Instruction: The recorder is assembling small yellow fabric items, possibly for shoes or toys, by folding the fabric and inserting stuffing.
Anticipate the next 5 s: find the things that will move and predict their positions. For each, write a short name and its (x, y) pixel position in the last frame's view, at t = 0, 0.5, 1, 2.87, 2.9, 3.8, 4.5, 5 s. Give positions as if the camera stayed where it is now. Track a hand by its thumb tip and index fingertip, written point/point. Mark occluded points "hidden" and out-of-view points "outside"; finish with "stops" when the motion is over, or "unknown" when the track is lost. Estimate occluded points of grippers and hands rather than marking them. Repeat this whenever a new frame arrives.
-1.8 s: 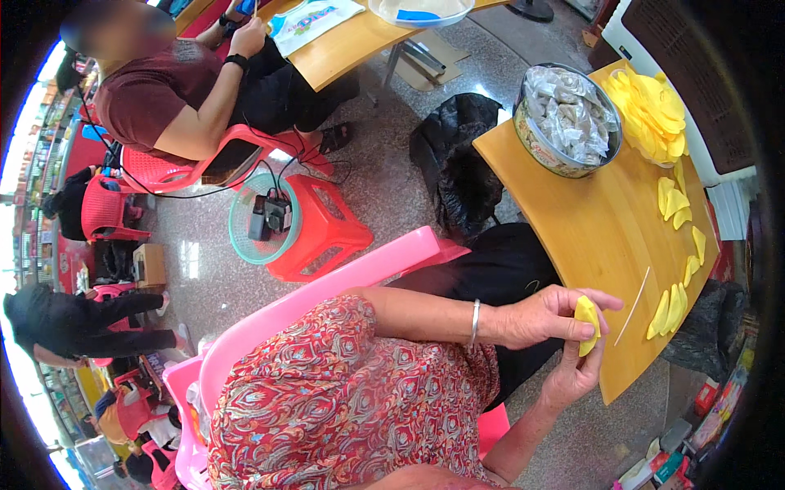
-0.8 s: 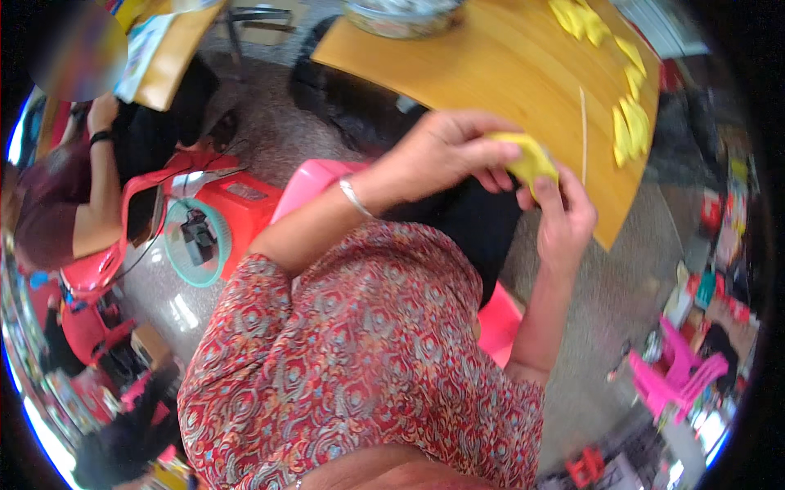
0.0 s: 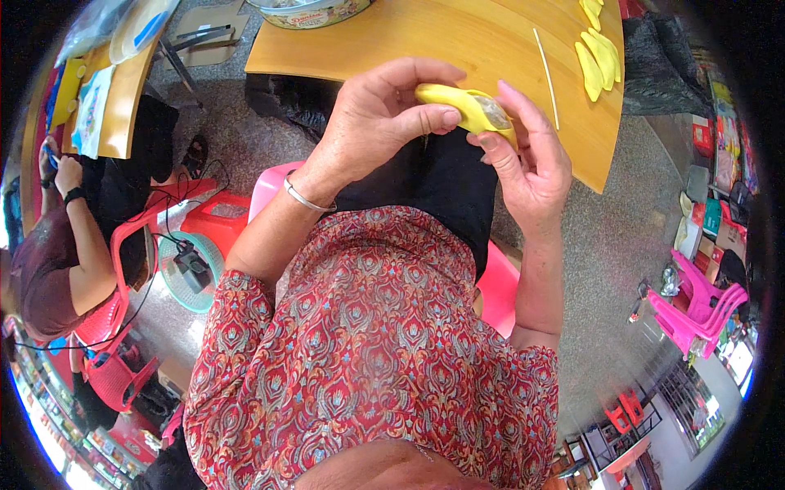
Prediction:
stuffed yellow fabric pouch: (469, 109) (458, 100) (467, 114) (492, 87) (494, 90) (497, 103) (480, 90) (505, 95)
left hand: (453, 115)/(456, 69) (440, 90)/(467, 71) (479, 124)/(469, 78) (484, 85)/(495, 71) (486, 86)/(497, 73) (506, 99)/(515, 103) (480, 79)/(506, 71) (475, 74)/(485, 69)
right hand: (487, 131)/(500, 92) (469, 136)/(485, 102) (503, 130)/(501, 108) (507, 88)/(508, 76) (504, 92)/(507, 81) (516, 90)/(512, 78) (493, 117)/(507, 86) (513, 119)/(518, 98)

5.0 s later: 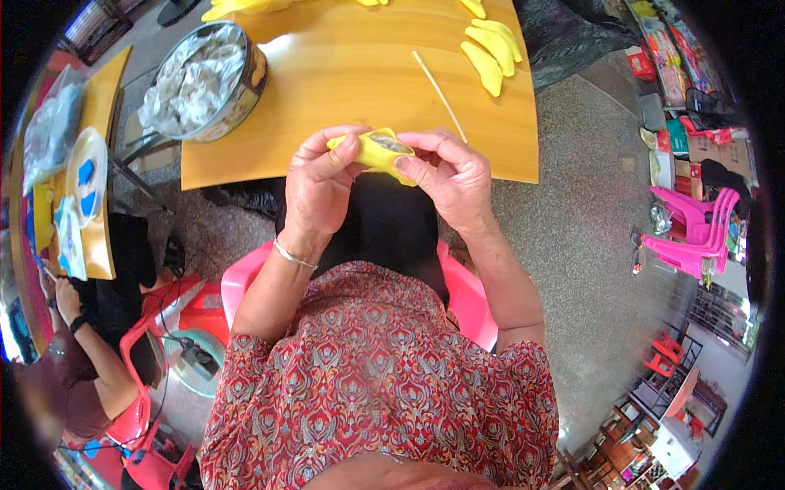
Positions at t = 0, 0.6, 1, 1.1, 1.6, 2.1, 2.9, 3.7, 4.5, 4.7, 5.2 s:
stuffed yellow fabric pouch: (378, 152) (497, 74) (485, 32) stops
empty yellow fabric pouch: (473, 6) (473, 6) (473, 6) (473, 6) (473, 6) outside (325, 118) hidden (319, 113) stops
clear plastic packet of stuffing: hidden hidden hidden hidden hidden hidden hidden (210, 69) (220, 55) (226, 56) (318, 107)
left hand: (350, 140)/(360, 128) (361, 121)/(371, 115) (364, 128)/(373, 122) (362, 125)/(371, 120) (350, 123)/(357, 116) (354, 130)/(362, 124) (301, 114)/(317, 108) (335, 135)/(328, 125) (269, 105)/(252, 91) (246, 97)/(230, 80) (310, 121)/(305, 103)
right hand: (402, 164)/(401, 141) (481, 73)/(497, 56) (468, 57)/(496, 37) (467, 46)/(493, 29) outside outside (354, 114)/(350, 98) (202, 81)/(219, 58) (234, 29)/(230, 20) (252, 30)/(244, 18) (340, 121)/(349, 80)

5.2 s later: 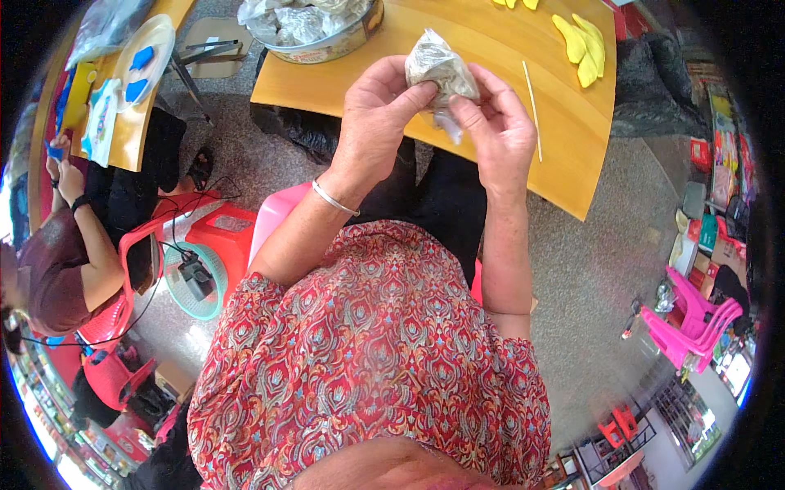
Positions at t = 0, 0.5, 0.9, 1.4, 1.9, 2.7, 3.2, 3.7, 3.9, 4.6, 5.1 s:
empty yellow fabric pouch: (425, 80) (425, 80) (425, 80) (425, 80) (425, 80) (425, 80) (425, 80) (439, 78) (442, 79) (454, 146) (467, 135)
clear plastic packet of stuffing: (439, 76) (451, 126) (474, 142) (475, 126) (482, 147) (495, 151) (480, 164) (496, 134) (499, 125) (496, 136) (483, 155)
left hand: (429, 86)/(428, 67) (421, 98)/(442, 94) (444, 127)/(460, 120) (446, 126)/(454, 107) (437, 111)/(487, 128) (474, 155)/(478, 119) (486, 179)/(481, 126) (428, 95)/(428, 71) (427, 89)/(424, 70) (455, 151)/(485, 98) (468, 144)/(497, 84)
right hand: (457, 98)/(474, 65) (486, 115)/(479, 94) (507, 106)/(492, 92) (506, 142)/(505, 126) (519, 137)/(511, 129) (530, 132)/(531, 120) (479, 148)/(474, 140) (522, 118)/(504, 108) (528, 116)/(503, 101) (485, 134)/(491, 106) (466, 146)/(471, 124)

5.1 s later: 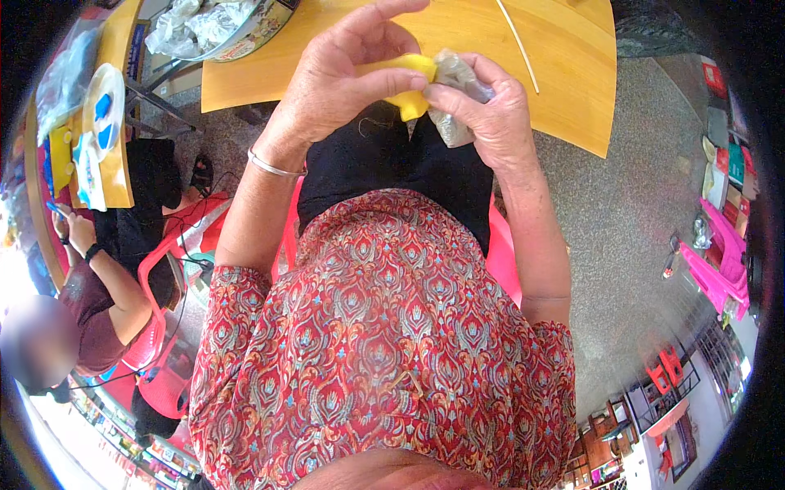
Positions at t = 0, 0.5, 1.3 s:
empty yellow fabric pouch: (408, 81) (380, 26) (403, 67)
clear plastic packet of stuffing: (455, 98) (472, 80) (472, 71)
left hand: (419, 92)/(430, 6) (382, 37)/(386, 20) (391, 57)/(422, 56)
right hand: (430, 93)/(433, 65) (465, 62)/(465, 45) (486, 53)/(489, 25)

